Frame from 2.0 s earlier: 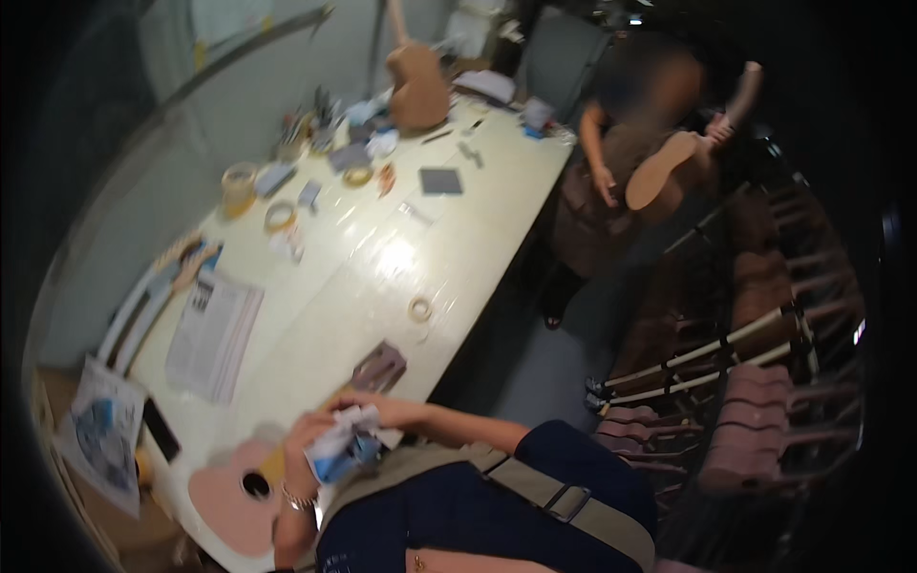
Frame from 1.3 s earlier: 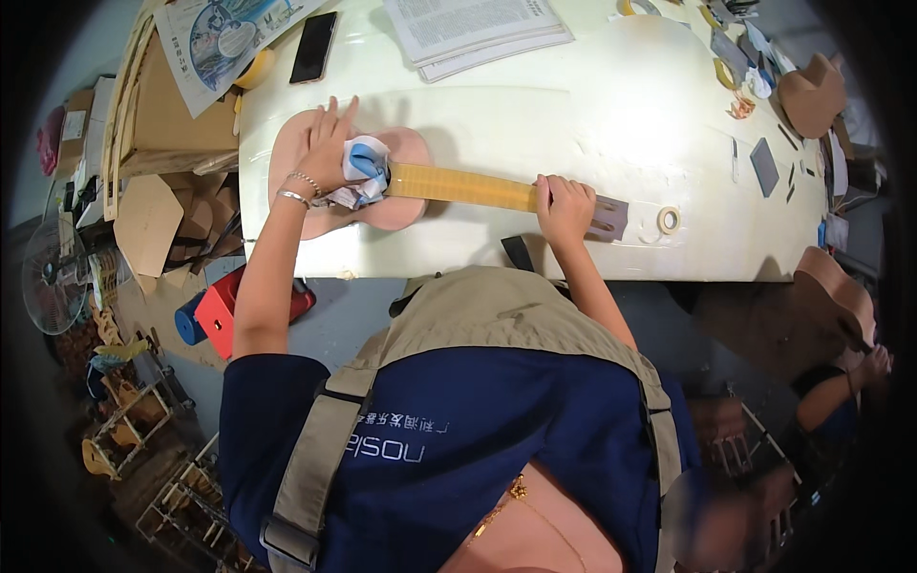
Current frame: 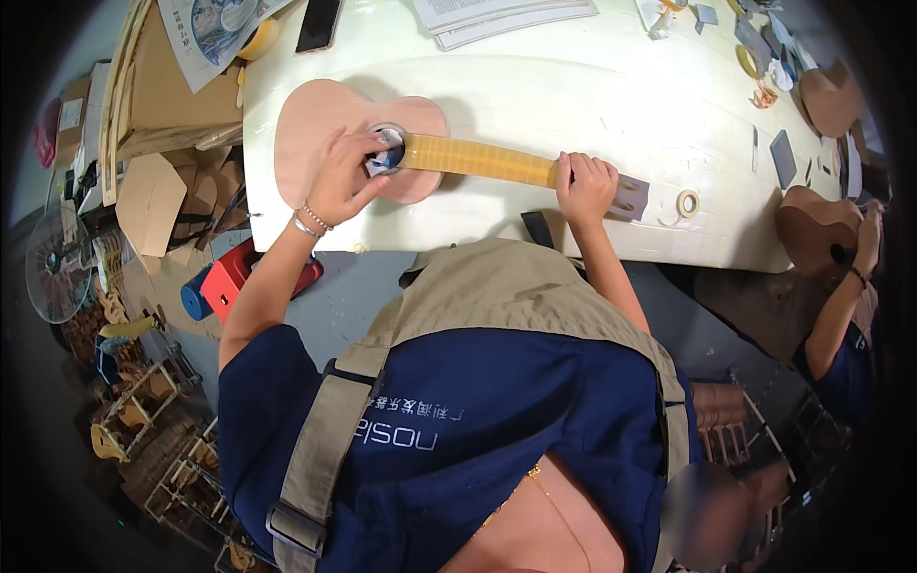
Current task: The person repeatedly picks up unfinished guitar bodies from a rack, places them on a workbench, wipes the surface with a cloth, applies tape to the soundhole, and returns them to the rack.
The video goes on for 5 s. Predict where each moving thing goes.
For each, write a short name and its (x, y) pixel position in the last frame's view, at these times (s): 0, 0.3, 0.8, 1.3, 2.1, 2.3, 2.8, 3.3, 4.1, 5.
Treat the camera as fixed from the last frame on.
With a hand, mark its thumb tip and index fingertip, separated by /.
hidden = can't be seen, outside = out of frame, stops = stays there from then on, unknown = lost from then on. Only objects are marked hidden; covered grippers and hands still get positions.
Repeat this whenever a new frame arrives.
unfinished pinkish wooden guitar: (408, 149) (410, 151) (411, 151) (408, 147) (551, 116) (564, 121) (562, 119) (563, 131) stops
thin roll of white tape: (688, 202) (688, 202) (688, 202) (688, 202) (697, 252) (655, 236) (603, 210) (652, 232) (617, 214) (731, 213)
left hand: (387, 179)/(387, 151) (395, 184)/(390, 168) (391, 177)/(396, 161) (496, 169)/(516, 141) (421, 127)/(446, 129) (439, 118)/(472, 136) (441, 117)/(473, 140) (524, 180)/(535, 194) (541, 211)/(536, 202) (366, 158)/(372, 157)
right hand: (565, 160)/(568, 168) (565, 160)/(568, 167) (562, 154)/(564, 164) (600, 212)/(602, 211) (707, 258)/(704, 244) (615, 229)/(636, 211) (558, 202)/(575, 186) (616, 227)/(639, 179) (552, 212)/(599, 168) (706, 200)/(744, 198)

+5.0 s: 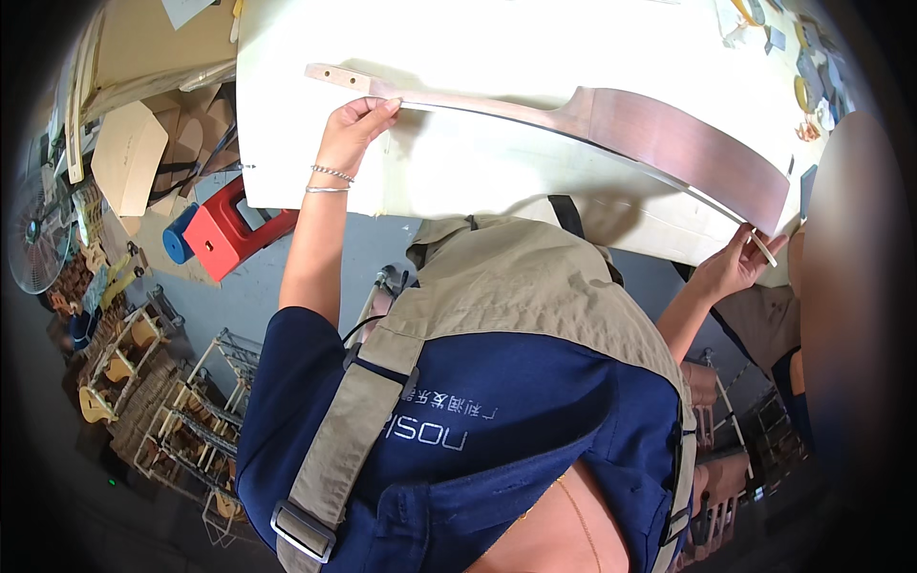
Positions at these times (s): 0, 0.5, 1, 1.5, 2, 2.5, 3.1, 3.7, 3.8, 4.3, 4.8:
unfinished pinkish wooden guitar: (623, 126) (623, 126) (623, 126) (623, 126) (623, 126) (623, 126) (707, 137) (825, 208) (710, 43) (642, 74) (640, 88)
thin roll of white tape: (764, 249) (761, 250) (758, 247) (753, 239) (750, 236) (739, 224) (742, 224) (824, 316) (821, 309) (805, 318) (808, 318)
left hand: (389, 106)/(395, 104) (388, 104)/(377, 106) (394, 130)/(398, 104) (408, 130)/(433, 105) (515, 140)/(559, 130) (535, 131)/(564, 133) (669, 162)/(706, 107) unknown
right hand: (745, 228)/(777, 236) (744, 230)/(776, 238) (739, 217)/(775, 234) (733, 212)/(771, 231) (749, 237)/(767, 227) (715, 195)/(750, 212) (711, 180)/(758, 221) (787, 296)/(869, 309) (771, 291)/(871, 308) (743, 296)/(875, 326) (750, 296)/(877, 324)

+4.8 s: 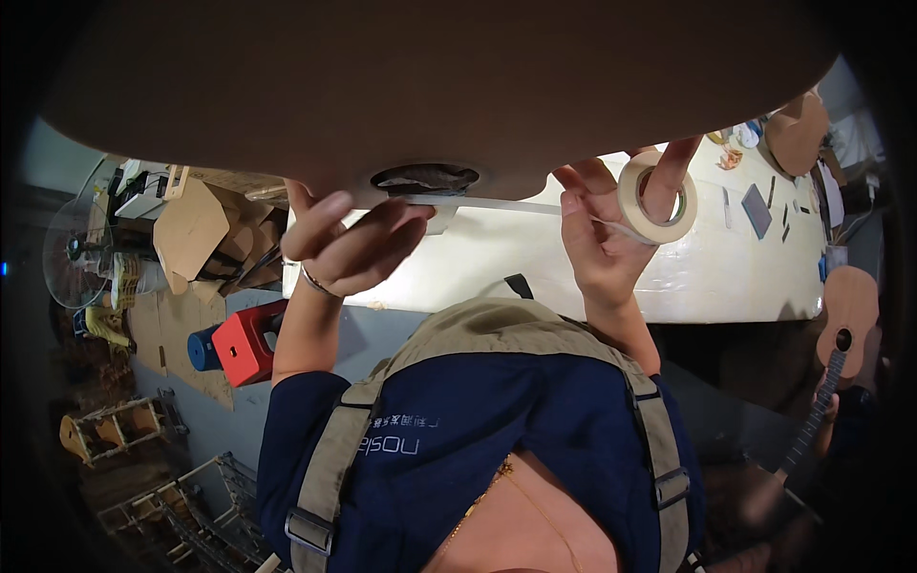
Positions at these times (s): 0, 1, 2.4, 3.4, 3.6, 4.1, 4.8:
unfinished pinkish wooden guitar: (433, 122) (455, 134) (435, 213) (445, 206) (450, 211) stops
thin roll of white tape: (656, 196) (723, 210) (524, 231) (549, 238) (627, 255) (654, 254) (653, 252)
left hand: (417, 212)/(417, 220) (446, 223)/(463, 212) (448, 263)/(436, 245) (431, 254)/(440, 242) (428, 255)/(438, 243) (438, 267)/(450, 244) (473, 276)/(494, 241)
right hand: (573, 198)/(699, 131) (602, 184)/(754, 124) (512, 246)/(503, 204) (529, 238)/(549, 208) (604, 247)/(630, 226) (632, 249)/(655, 229) (629, 249)/(654, 229)

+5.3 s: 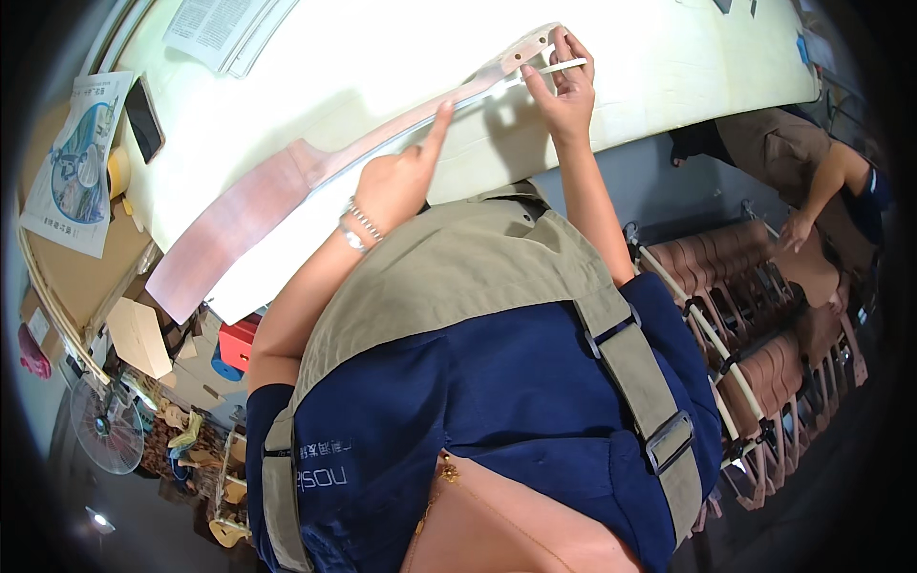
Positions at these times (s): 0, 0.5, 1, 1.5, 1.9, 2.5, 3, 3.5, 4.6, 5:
unfinished pinkish wooden guitar: (269, 193) (269, 193) (237, 207) (283, 182) (263, 212) (272, 198) (272, 198) (279, 175) (566, 530) (567, 513)
thin roll of white tape: (563, 66) (560, 59) (589, 122) (603, 93) stops
left hand: (416, 165)/(444, 105) (463, 97)/(458, 85) (472, 88)/(464, 83) (371, 138)/(367, 122) (439, 128)/(424, 97) (296, 205)/(277, 179) (251, 231)/(235, 211) (197, 245)/(190, 235) (578, 362)/(562, 362) (563, 309)/(548, 317)
right hand: (525, 69)/(554, 30) (514, 64)/(544, 26) (561, 101)/(582, 93) (485, 109)/(484, 45) (443, 121)/(430, 82) (452, 117)/(441, 78) (452, 115)/(443, 75) (351, 135)/(338, 138) (608, 530)/(604, 538) (596, 514)/(584, 536)

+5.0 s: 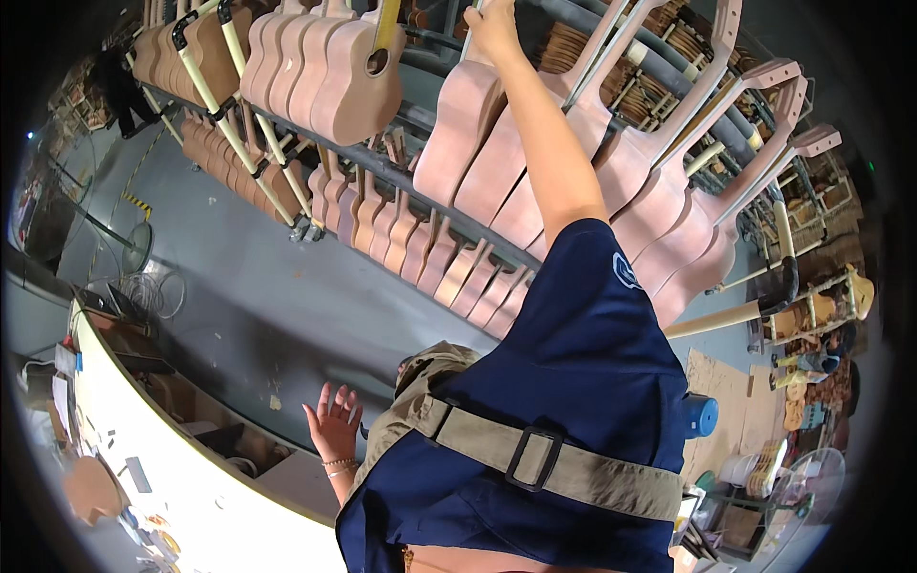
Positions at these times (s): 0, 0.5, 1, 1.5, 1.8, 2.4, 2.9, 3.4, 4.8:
unfinished pinkish wooden guitar: (461, 115) (413, 106) (413, 106) hidden hidden hidden hidden hidden hidden
unfinished pinkish wooden guitar: (364, 74) (364, 74) (292, 104) (302, 564) outside outside outside outside outside
left hand: (302, 405)/(328, 385) (299, 407)/(317, 389) (317, 436)/(327, 420) outside outside outside outside outside outside
right hand: (468, 8)/outside (405, 10)/outside (262, 65)/(270, 51) (198, 474)/(217, 487) (307, 572)/(334, 572) outside outside outside outside

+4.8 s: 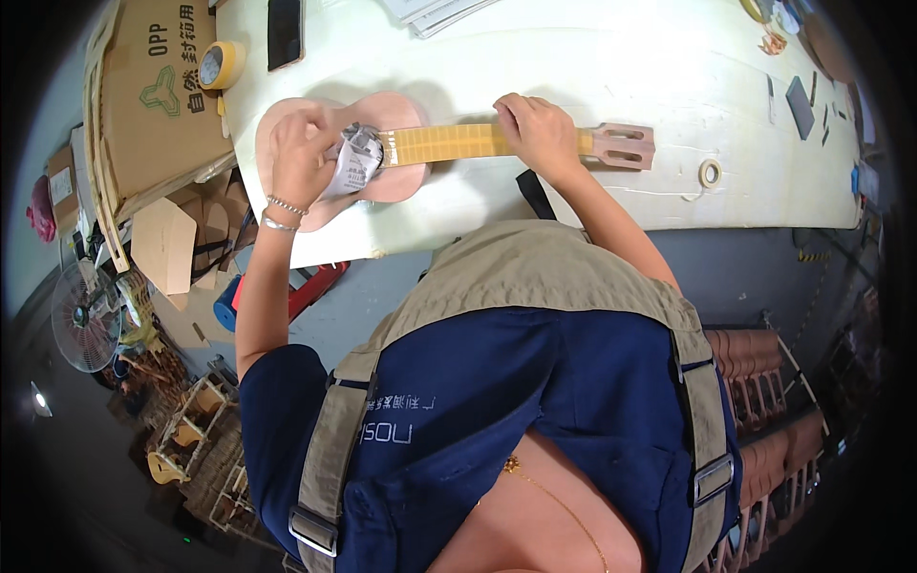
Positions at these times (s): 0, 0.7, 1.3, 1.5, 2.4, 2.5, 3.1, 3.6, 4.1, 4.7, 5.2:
unfinished pinkish wooden guitar: (398, 146) (396, 147) (392, 148) (397, 149) (416, 126) (376, 132) (598, 93) (612, 114) stops
thin roll of white tape: (709, 173) (709, 173) (709, 173) (709, 173) (695, 167) (690, 168) (702, 225) (689, 188) (672, 222) (772, 207) (771, 205)
left hand: (327, 152)/(338, 129) (365, 176)/(364, 152) (382, 182)/(365, 166) (371, 169)/(355, 152) (427, 89)/(422, 40) (305, 46)/(289, 12) (451, 108)/(481, 112) (553, 163)/(565, 165) (547, 199)/(540, 197) (391, 145)/(394, 147) (389, 148)/(388, 150)
right hand: (504, 110)/(509, 112) (503, 110)/(508, 112) (502, 106)/(506, 108) (516, 112)/(512, 111) (690, 173)/(692, 179) (683, 171)/(684, 176) (682, 223)/(689, 207) (637, 192)/(667, 151) (620, 224)/(681, 185) (751, 189)/(787, 196) (748, 190)/(785, 196)

